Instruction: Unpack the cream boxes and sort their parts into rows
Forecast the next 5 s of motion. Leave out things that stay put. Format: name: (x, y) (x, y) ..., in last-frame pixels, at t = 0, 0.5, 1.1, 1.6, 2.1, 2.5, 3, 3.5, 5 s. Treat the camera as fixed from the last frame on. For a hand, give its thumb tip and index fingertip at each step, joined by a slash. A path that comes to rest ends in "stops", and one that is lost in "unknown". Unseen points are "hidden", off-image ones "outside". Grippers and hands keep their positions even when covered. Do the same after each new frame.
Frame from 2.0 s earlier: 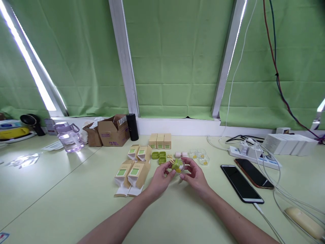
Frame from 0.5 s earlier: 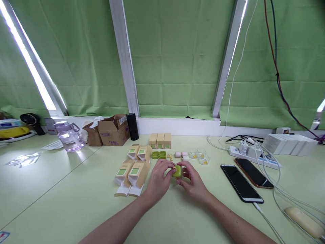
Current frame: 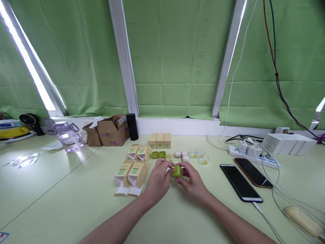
green plastic base cap: (176, 171) (167, 162) (164, 161) (165, 162) (166, 162) (167, 163) (171, 169) (179, 165) (177, 166)
clear plastic cover: (182, 170) (182, 166) (194, 152) (194, 156) (194, 157) (194, 158) stops
small pale pink cream pod: hidden (171, 163) (169, 161) (170, 162) (170, 162) (172, 163) (175, 169) (184, 163) (180, 168)
small beige stick handle: (172, 169) (162, 159) hidden hidden hidden hidden hidden (173, 165) hidden
left hand: (170, 168)/(174, 171) (164, 157)/(163, 161) (164, 158)/(163, 162) (165, 158)/(164, 163) (166, 159)/(164, 163) (166, 164)/(165, 165) (171, 169)/(169, 169) (171, 163)/(170, 170) (178, 170)/(176, 163)
right hand: (178, 180)/(176, 168) (184, 173)/(182, 161) (197, 158)/(194, 157) (200, 162)/(196, 162) (200, 162)/(197, 159) (196, 161)/(193, 154) (182, 173)/(173, 166) (183, 167)/(181, 162) (181, 172)/(180, 165)

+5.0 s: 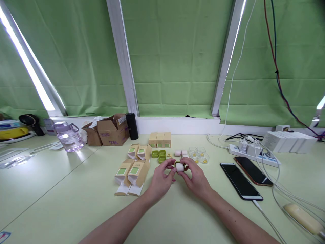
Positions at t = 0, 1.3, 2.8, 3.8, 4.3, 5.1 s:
green plastic base cap: (177, 165) (176, 168) (176, 166) (171, 161) (171, 161) (168, 159)
small pale pink cream pod: (180, 167) (180, 170) (181, 166) (188, 159) (188, 161) (178, 155)
left hand: (178, 169)/(176, 162) (177, 171)/(178, 166) (181, 171)/(177, 164) (173, 164)/(169, 157) (173, 164)/(169, 157) (170, 162)/(165, 155)
right hand: (181, 171)/(179, 164) (180, 174)/(177, 166) (182, 168)/(179, 164) (191, 157)/(187, 159) (186, 164)/(186, 157) (184, 159)/(179, 154)

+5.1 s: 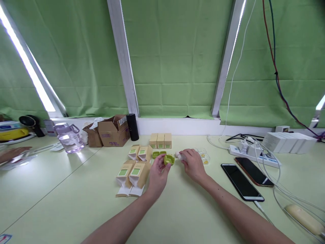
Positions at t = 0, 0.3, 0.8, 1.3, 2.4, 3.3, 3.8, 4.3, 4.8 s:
green plastic base cap: (169, 160) (169, 160) (169, 161) (170, 161) (177, 166) stops
small beige stick handle: hidden hidden hidden hidden (171, 170) (179, 166) (174, 168) stops
left hand: (171, 162)/(166, 156) (171, 162)/(166, 156) (171, 163)/(166, 156) (172, 165)/(167, 157) (181, 173)/(172, 166) (175, 167)/(171, 164) (176, 169)/(175, 164) (174, 170)/(175, 165) (173, 169)/(174, 167)
right hand: (185, 160)/(179, 155) (182, 160)/(178, 157) (183, 161)/(178, 158) (186, 161)/(181, 153) (181, 173)/(179, 161) (179, 172)/(181, 163) (180, 173)/(180, 163) (180, 174)/(178, 162) (180, 175)/(178, 161)

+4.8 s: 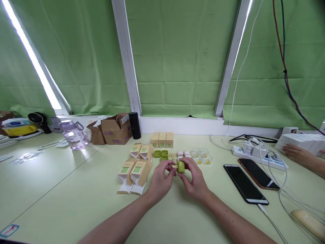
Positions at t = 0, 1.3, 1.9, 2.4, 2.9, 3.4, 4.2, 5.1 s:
right hand: (181, 174)/(180, 161) (181, 176)/(178, 164) (181, 171)/(180, 157) (184, 173)/(181, 158) (184, 172)/(179, 162) (186, 169)/(179, 168) (185, 169)/(181, 172) (184, 170)/(181, 173)

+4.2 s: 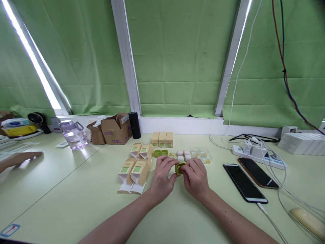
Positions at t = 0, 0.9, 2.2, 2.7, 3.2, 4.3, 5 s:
green plastic base cap: (180, 168) (179, 166) (166, 155) (163, 153) (162, 153) (163, 153) (164, 160)
small beige stick handle: hidden (179, 167) (176, 158) (170, 158) stops
left hand: (175, 172)/(179, 163) (174, 170)/(178, 161) (165, 160)/(162, 152) (163, 157)/(159, 151) (165, 155)/(160, 151) (163, 153)/(163, 156) (158, 160)/(158, 164)
right hand: (185, 168)/(181, 171) (184, 169)/(181, 173) (180, 160)/(178, 162) (172, 157)/(170, 160) (176, 164)/(173, 163) (176, 173)/(173, 173) (173, 169)/(169, 164)

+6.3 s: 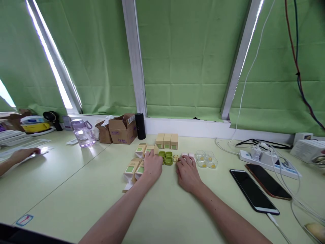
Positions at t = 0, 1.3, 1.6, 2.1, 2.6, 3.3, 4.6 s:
closed tan cream box with green label: (174, 143) (174, 143) (174, 143) (174, 143) (174, 143) (176, 144) (185, 174)
left hand: (165, 163)/(161, 168) (155, 163)/(159, 164) (155, 162)/(160, 163) (160, 150)/(164, 151) (170, 144)/(173, 137) (173, 146)/(175, 140) (180, 177)/(182, 161)
right hand: (179, 170)/(176, 167) (182, 172)/(177, 169) (182, 172)/(177, 169) (180, 182)/(180, 181) (182, 183)/(180, 181) (182, 183)/(179, 178) (198, 173)/(194, 166)

